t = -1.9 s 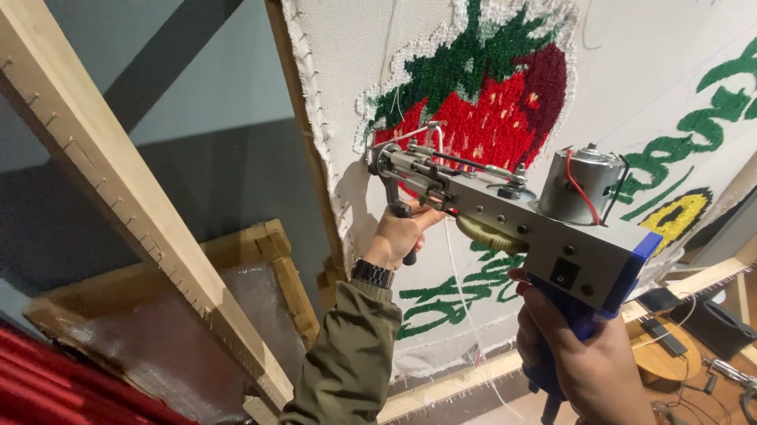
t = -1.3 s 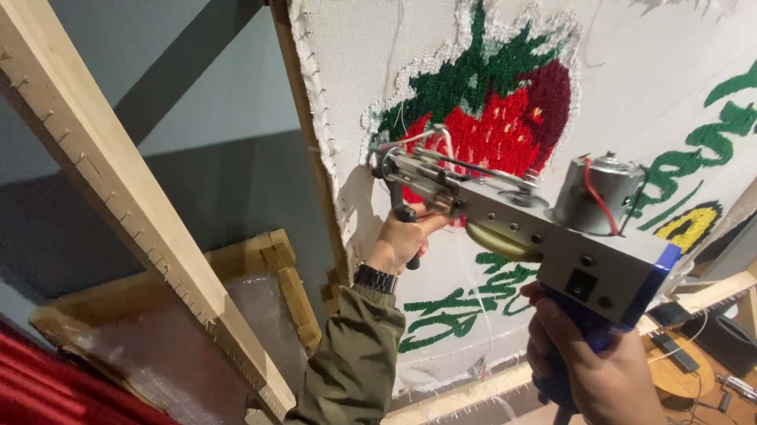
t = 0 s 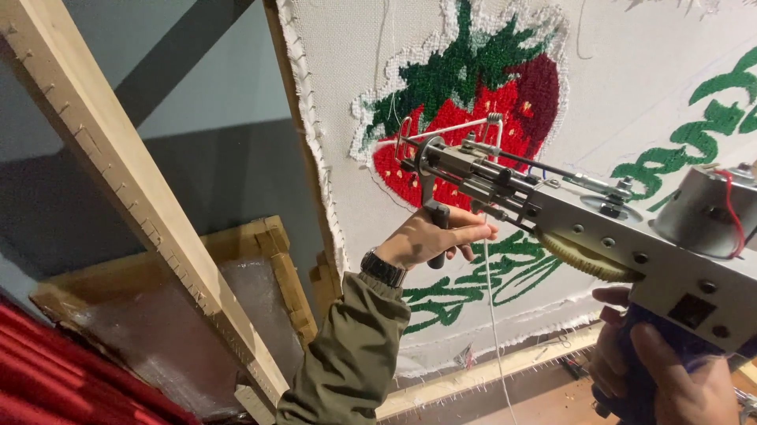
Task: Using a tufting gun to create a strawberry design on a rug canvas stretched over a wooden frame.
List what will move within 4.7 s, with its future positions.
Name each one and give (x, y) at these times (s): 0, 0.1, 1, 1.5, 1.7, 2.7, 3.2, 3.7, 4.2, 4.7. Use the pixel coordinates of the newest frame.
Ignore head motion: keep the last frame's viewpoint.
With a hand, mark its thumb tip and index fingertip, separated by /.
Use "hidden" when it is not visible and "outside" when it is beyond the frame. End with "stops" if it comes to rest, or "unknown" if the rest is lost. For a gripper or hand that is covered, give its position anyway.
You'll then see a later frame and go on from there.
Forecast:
silver and blue tufting gun: (615, 242) (608, 242) (609, 250) (566, 252) (549, 247) (532, 242) (526, 246) (522, 250) (515, 248) (498, 245)
left hand: (487, 232)/(497, 234) (483, 236)/(488, 226) (386, 196)/(384, 194) (450, 248)/(455, 222) (466, 241)/(466, 244) (456, 240)/(458, 244) (452, 242)/(452, 249) (454, 249)/(452, 252) (452, 243)/(451, 250) (437, 231)/(417, 238)
right hand: (637, 322)/(597, 292) (631, 325)/(591, 293) (634, 328)/(595, 299) (602, 332)/(567, 304) (581, 325)/(552, 304) (557, 316)/(536, 299) (549, 318)/(527, 302) (546, 322)/(525, 306) (535, 318)/(518, 302) (505, 313)/(495, 298)

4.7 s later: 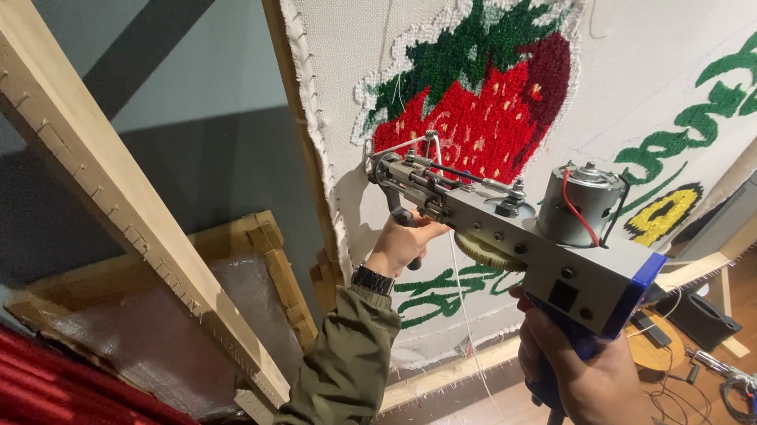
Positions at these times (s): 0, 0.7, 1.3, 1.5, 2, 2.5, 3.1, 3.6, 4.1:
silver and blue tufting gun: (517, 240) (522, 230) (582, 256) (576, 259) (546, 254) (527, 245) (514, 238) (523, 235) (547, 252)
left hand: (448, 225)/(426, 233) (453, 217)/(422, 224) (484, 238)/(481, 244) (485, 247)/(485, 248) (474, 248)/(472, 255) (461, 234)/(446, 246) (446, 222)/(447, 221) (450, 218)/(431, 224) (464, 233)/(447, 251)
right hand: (532, 314)/(518, 297) (540, 303)/(519, 286) (612, 344)/(577, 312) (611, 351)/(574, 318) (578, 334)/(553, 312) (550, 320)/(527, 304) (529, 305)/(515, 296) (538, 305)/(517, 287) (574, 329)/(546, 311)

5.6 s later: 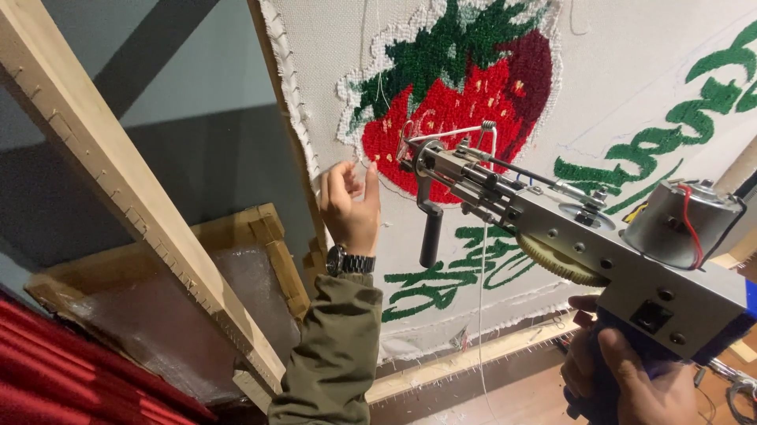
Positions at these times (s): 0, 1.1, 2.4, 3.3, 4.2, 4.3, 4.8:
silver and blue tufting gun: (582, 246) (574, 248) (523, 249) (512, 241) (492, 234) (490, 235) (484, 236)
left hand: (369, 168)/(355, 165) (355, 172)/(354, 178) (451, 236)/(454, 243) (440, 240)/(439, 246) (430, 222)/(423, 229) (424, 222)/(416, 225) (425, 220)/(407, 214)
right hand: (605, 329)/(575, 304) (602, 329)/(572, 305) (552, 319)/(531, 302) (535, 306)/(515, 293) (504, 297)/(492, 287) (499, 294)/(489, 287) (487, 293)/(479, 287)

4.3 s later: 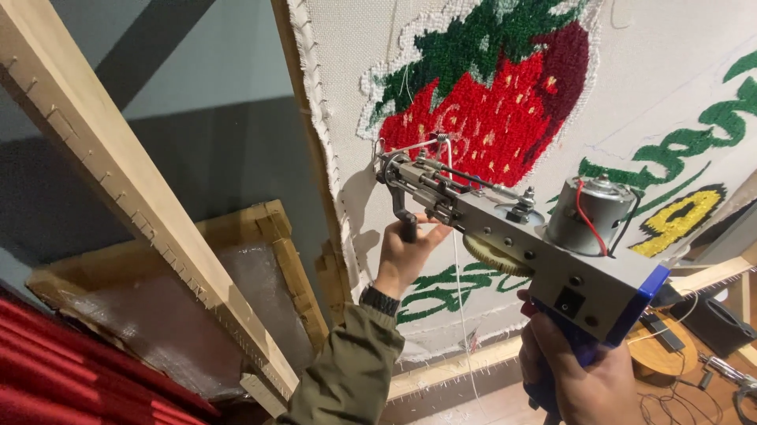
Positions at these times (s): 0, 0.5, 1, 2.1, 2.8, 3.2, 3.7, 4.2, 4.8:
silver and blue tufting gun: (520, 244) (511, 244) (517, 238) (519, 223) (535, 215) (578, 234) (618, 246) (598, 256) (554, 253)
left hand: (445, 227)/(436, 230) (445, 224)/(424, 217) (452, 215)/(436, 217) (449, 206)/(420, 192) (454, 197)/(427, 198) (486, 223)/(485, 232) (499, 236)/(501, 236) (492, 251)/(498, 254) (482, 256)/(480, 255)
right hand: (535, 311)/(521, 302) (521, 309)/(509, 301) (527, 300)/(512, 290) (530, 288)/(519, 275) (546, 285)/(529, 269) (607, 313)/(575, 288) (653, 339)/(610, 306) (638, 348)/(594, 311) (581, 327)/(556, 312)

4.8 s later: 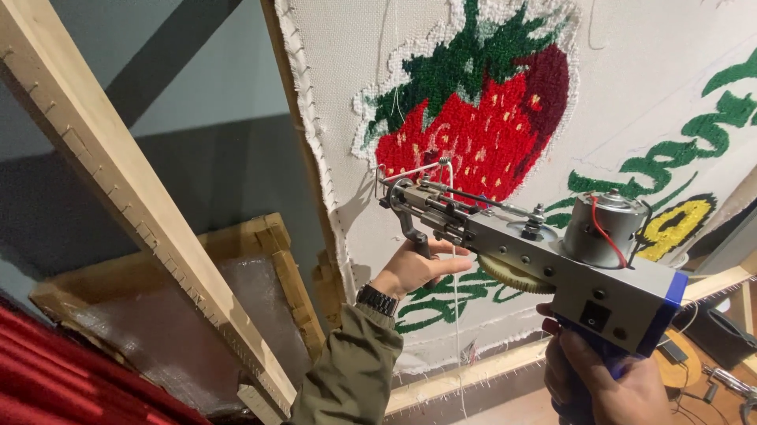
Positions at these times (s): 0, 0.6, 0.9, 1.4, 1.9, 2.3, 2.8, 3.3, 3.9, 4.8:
silver and blue tufting gun: (536, 259) (524, 256) (506, 256) (497, 251) (503, 249) (507, 243) (504, 241) (507, 230) (532, 230) (564, 231)
left hand: (469, 263)/(469, 262) (465, 252)/(451, 260) (448, 242)/(445, 247) (443, 232)/(444, 232) (446, 228)/(427, 248) (445, 213)/(448, 215) (440, 226)/(426, 240) (442, 208)/(442, 218) (460, 217)/(458, 203) (478, 231)/(481, 229)
right hand: (561, 329)/(539, 315) (548, 325)/(527, 308) (519, 321)/(510, 307) (510, 312)/(507, 300) (518, 312)/(518, 294) (520, 309)/(523, 294) (519, 303)/(520, 282) (522, 291)/(530, 272) (554, 290)/(552, 268) (599, 308)/(596, 272)

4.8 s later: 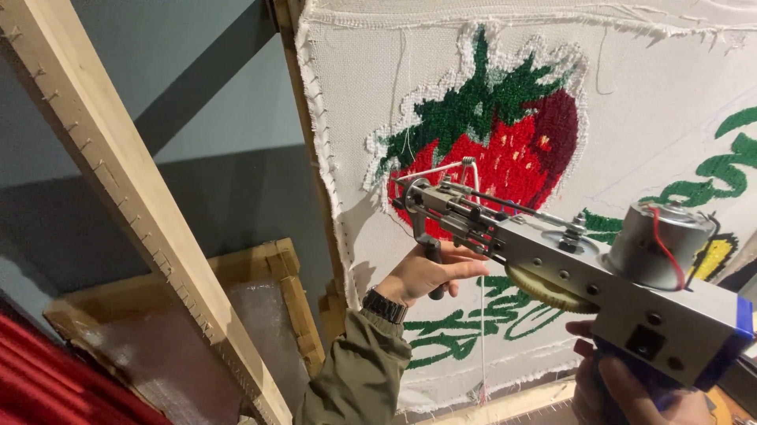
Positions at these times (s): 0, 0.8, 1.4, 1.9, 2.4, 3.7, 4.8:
silver and blue tufting gun: (571, 273) (532, 250) (532, 243) (594, 279) (630, 279) (582, 286) (531, 256)
left hand: (483, 270)/(487, 266) (465, 244)/(466, 253) (462, 232)/(444, 242) (489, 265)/(498, 267) (368, 187)/(400, 186) (483, 277)/(486, 266) (465, 259)/(465, 260)
right hand: (609, 358)/(606, 318) (549, 327)/(537, 314) (546, 316)/(530, 299) (632, 374)/(595, 335) (665, 374)/(619, 342) (623, 382)/(591, 349) (549, 337)/(531, 328)

